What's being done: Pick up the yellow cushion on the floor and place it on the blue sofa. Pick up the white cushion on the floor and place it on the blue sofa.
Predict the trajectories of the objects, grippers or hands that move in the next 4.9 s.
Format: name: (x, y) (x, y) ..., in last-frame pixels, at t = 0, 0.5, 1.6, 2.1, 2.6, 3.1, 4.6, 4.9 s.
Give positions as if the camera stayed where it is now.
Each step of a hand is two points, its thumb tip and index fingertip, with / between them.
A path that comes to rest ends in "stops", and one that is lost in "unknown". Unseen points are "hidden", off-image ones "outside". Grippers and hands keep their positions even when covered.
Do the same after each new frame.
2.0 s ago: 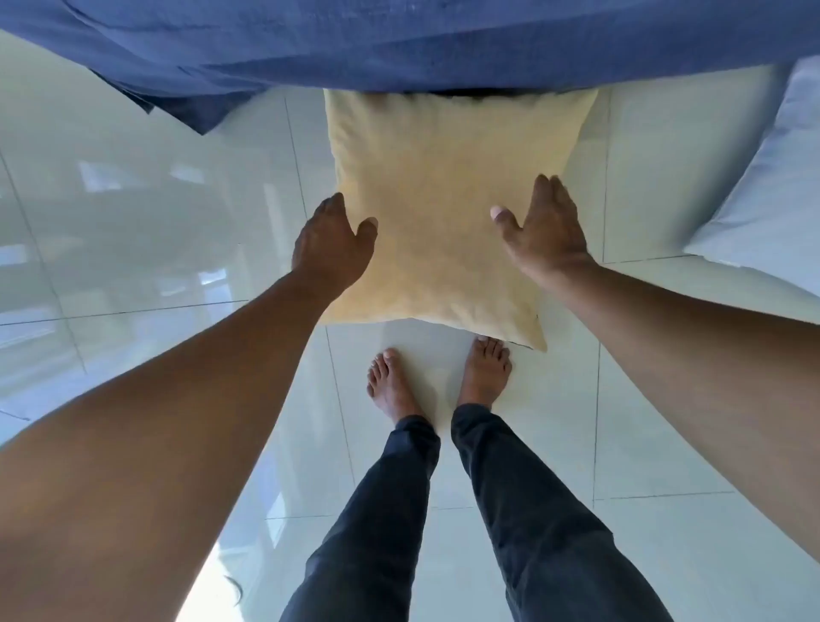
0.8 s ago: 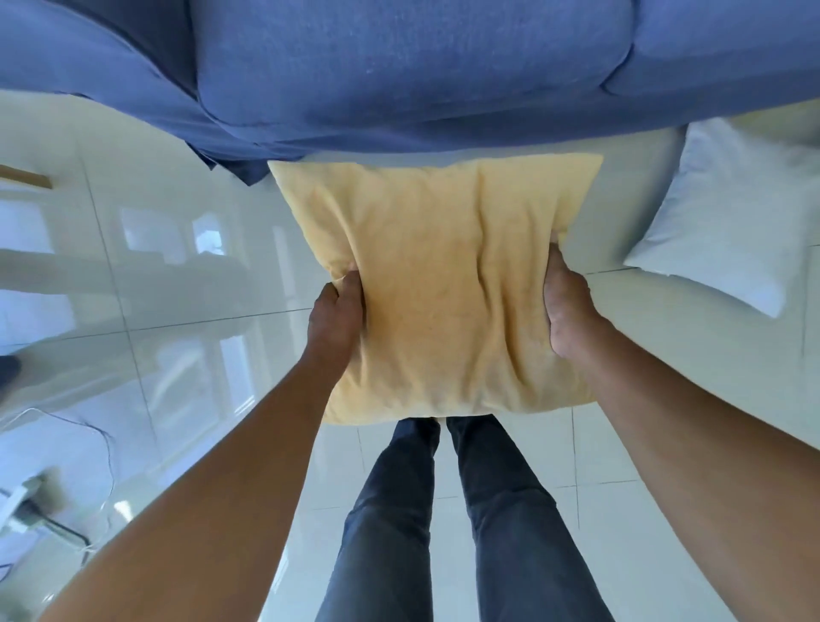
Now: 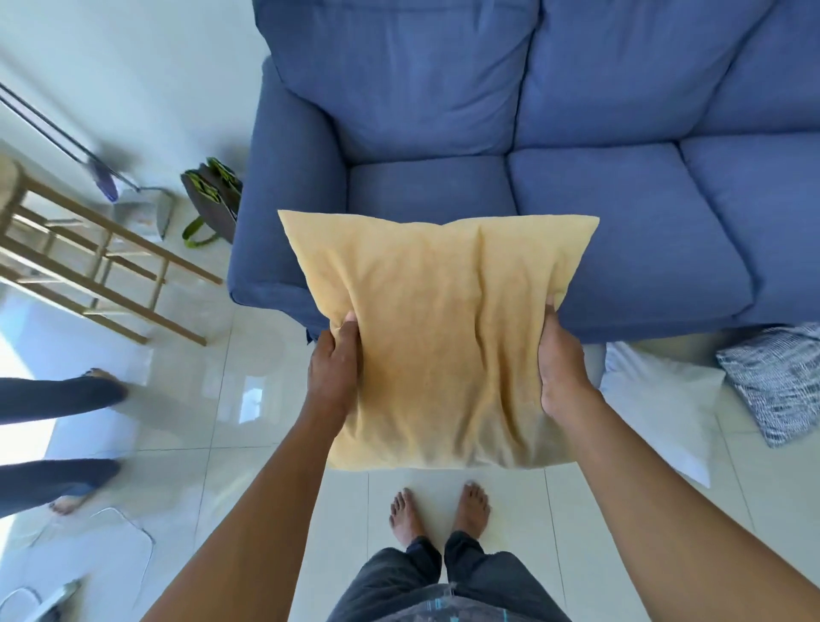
yellow cushion: (446, 341) (438, 249) (419, 105) (421, 72) (417, 82) (415, 61) (400, 171) (400, 171)
left hand: (346, 313)/(350, 321) (341, 218)/(352, 237) (353, 99)/(362, 117) (361, 101)/(369, 99) (363, 105)/(361, 104) (340, 29)/(338, 32) (616, 163)/(621, 142) (698, 251)/(709, 223)
right hand: (544, 290)/(518, 315) (538, 186)/(504, 218) (478, 88)/(462, 100) (475, 91)/(473, 90) (473, 98)/(473, 91) (494, 24)/(492, 29) (678, 202)/(716, 219) (751, 305)/(790, 327)

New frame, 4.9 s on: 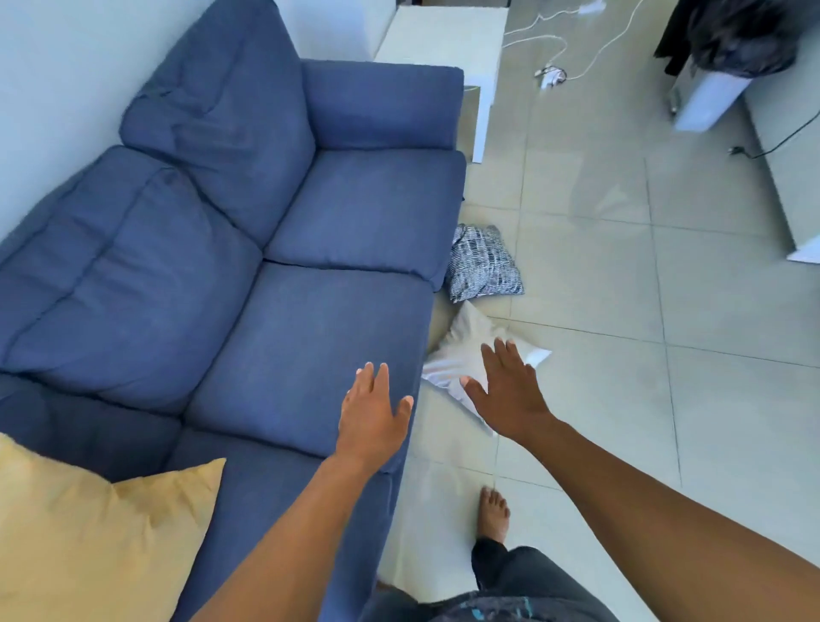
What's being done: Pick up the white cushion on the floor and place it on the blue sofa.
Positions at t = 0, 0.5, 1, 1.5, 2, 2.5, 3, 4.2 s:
white cushion: (471, 354) (471, 354) (471, 354) (471, 354) (486, 361) (511, 336) (529, 270) (268, 240)
left hand: (408, 389)/(381, 358) (480, 321)/(459, 294) (478, 294)/(466, 285) (469, 328)/(458, 327) (473, 335)/(462, 343) (485, 308)/(484, 316) (484, 247)/(488, 254) (224, 271)/(223, 270)
right hand: (471, 372)/(493, 344) (532, 320)/(556, 300) (521, 308)/(543, 299) (508, 353)/(530, 352) (522, 373)/(521, 385) (540, 322)/(545, 338) (565, 249)/(570, 261) (280, 200)/(290, 205)

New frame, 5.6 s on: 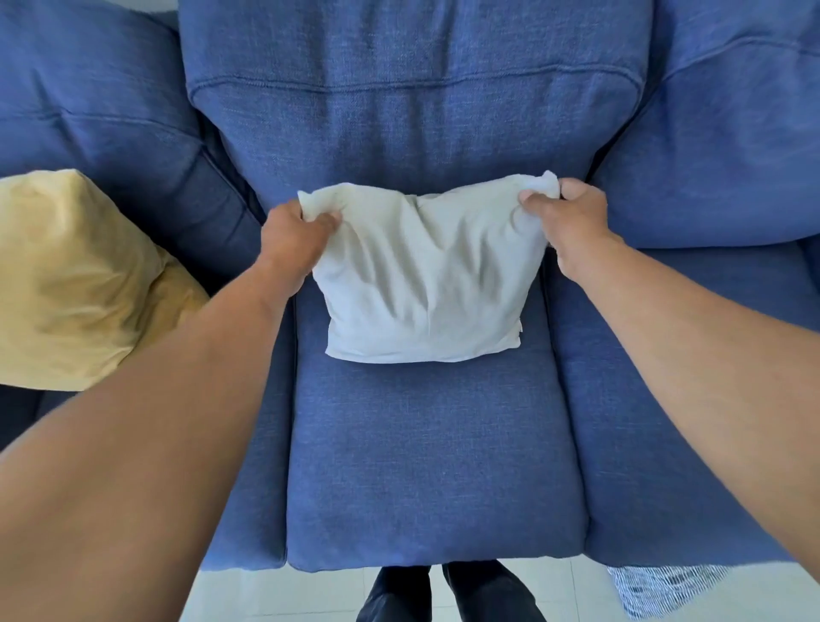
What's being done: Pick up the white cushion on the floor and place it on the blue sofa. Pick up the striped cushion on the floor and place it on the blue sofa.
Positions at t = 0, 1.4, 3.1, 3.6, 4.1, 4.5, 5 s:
white cushion: (427, 272) (402, 266) stops
striped cushion: (664, 587) (664, 587) (664, 587) (669, 540) outside outside outside
left hand: (330, 207)/(324, 206) (731, 567)/(723, 458) (721, 576)/(698, 545) (684, 517)/(655, 512) (800, 618)/(758, 615) outside outside
right hand: (530, 186)/(541, 194) outside outside (732, 572)/(693, 572) outside outside outside

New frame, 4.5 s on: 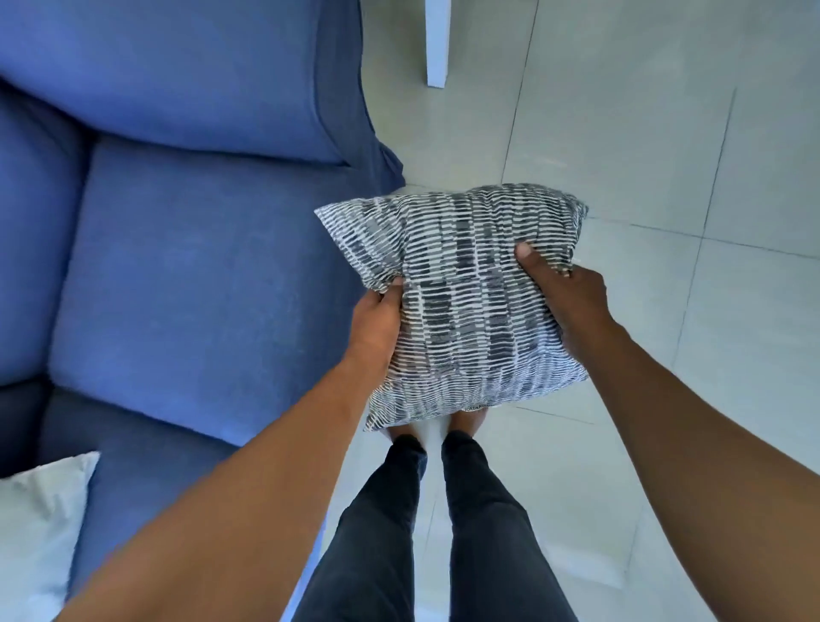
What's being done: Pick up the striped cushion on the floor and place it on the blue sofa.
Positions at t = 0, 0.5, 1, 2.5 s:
striped cushion: (468, 301) (302, 285) outside outside
left hand: (399, 277)/(406, 287) (149, 320)/(184, 344) outside outside
right hand: (517, 250)/(522, 265) (338, 218)/(371, 184) outside outside

